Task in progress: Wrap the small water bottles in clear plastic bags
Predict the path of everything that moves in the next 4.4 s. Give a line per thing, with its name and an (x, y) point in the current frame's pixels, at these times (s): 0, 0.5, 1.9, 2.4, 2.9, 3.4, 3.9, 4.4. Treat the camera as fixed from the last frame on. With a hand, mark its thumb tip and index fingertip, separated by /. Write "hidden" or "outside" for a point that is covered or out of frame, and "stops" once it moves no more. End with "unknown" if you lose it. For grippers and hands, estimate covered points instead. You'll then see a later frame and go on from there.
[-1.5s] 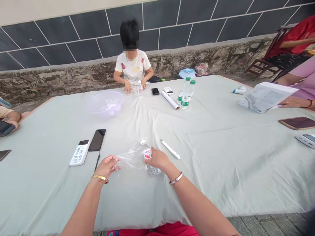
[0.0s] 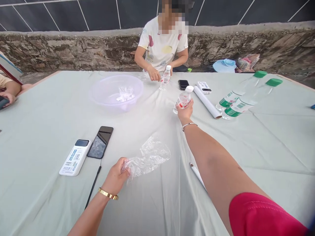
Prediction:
clear plastic wrap sheet: (147, 158) (131, 185) (154, 223) (122, 123) hidden hidden hidden hidden
left hand: (129, 168)/(129, 165) (126, 176)/(126, 166) (154, 230)/(160, 210) (122, 121)/(117, 118) (133, 147)/(130, 145) (140, 198)/(142, 199) (144, 215)/(147, 204) (146, 214)/(146, 204)
right hand: (177, 104)/(190, 97) (138, 212)/(128, 186) (174, 229)/(156, 198) (161, 209)/(155, 195) (157, 202)/(153, 199) (157, 203)/(150, 198) (156, 200)/(151, 195) (157, 197)/(154, 191)

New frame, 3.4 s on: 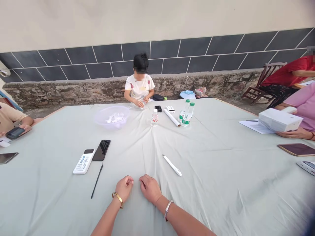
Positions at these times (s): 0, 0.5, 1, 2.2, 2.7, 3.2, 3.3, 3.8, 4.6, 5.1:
left hand: (132, 181)/(133, 182) (136, 192)/(137, 186) (137, 191)/(137, 187) (136, 192)/(137, 188) (136, 192)/(136, 188) (137, 188)/(137, 186) (136, 185)/(137, 185) (136, 184)/(136, 184) (137, 181)/(135, 182) (134, 173)/(134, 172)
right hand: (143, 182)/(139, 181) (143, 181)/(140, 180) (143, 178)/(142, 175) (141, 177)/(141, 168) stops

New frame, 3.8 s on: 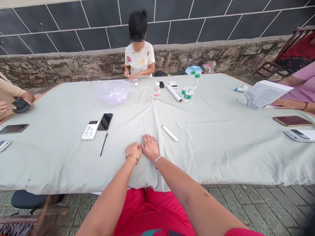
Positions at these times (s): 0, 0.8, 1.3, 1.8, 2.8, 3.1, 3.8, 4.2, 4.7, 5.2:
left hand: (139, 147)/(139, 148) (140, 145)/(138, 147) (138, 140)/(137, 140) (140, 141)/(140, 135) (141, 140)/(135, 131) stops

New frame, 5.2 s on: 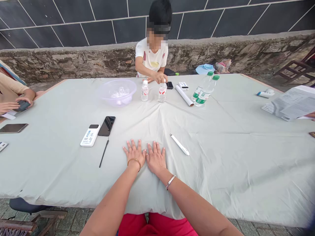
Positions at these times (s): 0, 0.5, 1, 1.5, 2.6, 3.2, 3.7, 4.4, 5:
small water bottle with red label: (145, 91) (145, 91) (145, 90) (145, 101) (147, 154) (142, 151) (144, 154) (148, 159) (150, 161)
clear plastic wrap sheet: (145, 92) (145, 92) (145, 90) (145, 102) (147, 156) (142, 152) (144, 156) (149, 161) (151, 164)
white utility knife: (180, 145) (180, 145) hidden hidden (174, 140) (168, 168) (190, 155) stops
right hand: (147, 153)/(148, 144) (148, 142)/(149, 133) (143, 98)/(153, 95) (145, 109)/(146, 108) (177, 144)/(177, 144) (173, 164)/(171, 164) (192, 157)/(192, 156) (155, 147)/(155, 152) (157, 147)/(157, 151)

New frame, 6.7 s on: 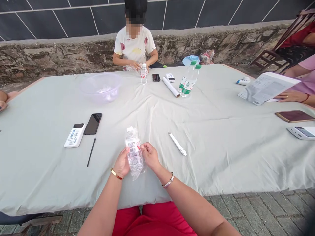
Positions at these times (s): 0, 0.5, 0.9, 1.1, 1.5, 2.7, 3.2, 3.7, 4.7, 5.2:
small water bottle with red label: (134, 152) (136, 152) (132, 149) (128, 148) (127, 149) (125, 148) (128, 144) (155, 125) (157, 114) (156, 114)
clear plastic wrap sheet: (136, 155) (141, 153) (146, 151) (143, 152) (141, 155) (136, 158) (133, 156) (137, 150) (137, 148) (124, 151)
left hand: (129, 146)/(134, 145) (138, 144)/(137, 142) (129, 140)/(134, 141) (125, 139)/(130, 140) (127, 142)/(127, 140) (118, 145)/(118, 152) (112, 147)/(113, 151) (115, 143)/(115, 147) (117, 155)/(118, 149) (117, 151)/(114, 152)
right hand: (141, 145)/(142, 150) (152, 142)/(152, 148) (160, 140)/(161, 145) (157, 143)/(158, 148) (158, 145)/(154, 138) (120, 149)/(130, 137) (128, 145)/(129, 138) (151, 129)/(157, 124) (154, 121)/(160, 113) (127, 156)/(121, 137)

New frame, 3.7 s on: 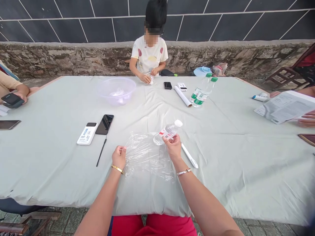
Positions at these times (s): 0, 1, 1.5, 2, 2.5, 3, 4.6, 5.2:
small water bottle with red label: (168, 133) (169, 122) (169, 122) (169, 122) (169, 122) (169, 122) (166, 94) (166, 92)
clear plastic wrap sheet: (147, 156) (146, 154) (135, 155) (131, 149) (141, 149) (150, 155) (115, 87) hidden
left hand: (126, 146)/(125, 149) (126, 158)/(127, 152) (128, 155)/(125, 155) (121, 135)/(116, 135) (136, 138)/(136, 142) (149, 148)/(147, 145) (117, 87)/(113, 85) (142, 129)/(143, 130)
right hand: (163, 137)/(169, 132) (165, 128)/(172, 121) (137, 160)/(133, 141) (144, 163)/(140, 162) (144, 151)/(143, 142) (154, 143)/(148, 138) (163, 105)/(170, 103) (146, 146)/(143, 139)

